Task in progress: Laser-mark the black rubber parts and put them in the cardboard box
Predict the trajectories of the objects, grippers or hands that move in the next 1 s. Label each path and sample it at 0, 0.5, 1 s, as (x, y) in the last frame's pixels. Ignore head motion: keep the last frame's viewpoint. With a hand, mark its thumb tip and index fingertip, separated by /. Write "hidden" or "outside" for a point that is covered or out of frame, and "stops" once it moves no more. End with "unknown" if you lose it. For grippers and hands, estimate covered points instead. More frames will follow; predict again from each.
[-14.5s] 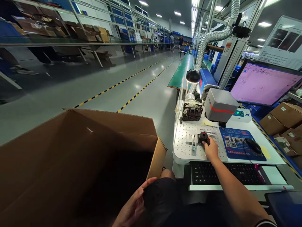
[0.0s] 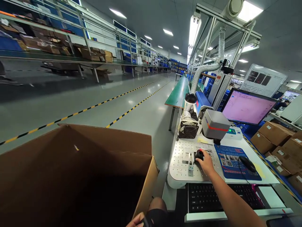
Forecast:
right hand: (198, 159)/(199, 150) (201, 162)/(203, 155) (203, 162)/(207, 154)

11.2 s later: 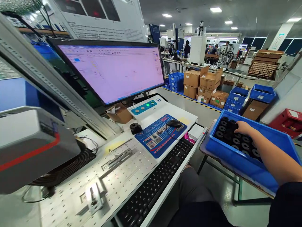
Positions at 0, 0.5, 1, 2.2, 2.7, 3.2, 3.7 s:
black round rubber part: hidden hidden outside (97, 191) (101, 190) (104, 186) (91, 199)
right hand: (236, 131)/(235, 125) (229, 123)/(231, 123) unknown

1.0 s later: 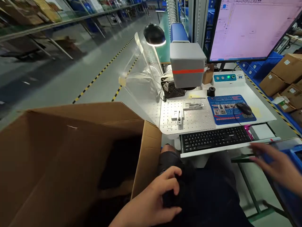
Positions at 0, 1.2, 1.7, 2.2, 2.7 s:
black round rubber part: (182, 184) (185, 111) (185, 112) (186, 112) (183, 113)
black round rubber part: (170, 199) (136, 167) stops
left hand: (176, 211)/(173, 198) (138, 170)/(134, 174) stops

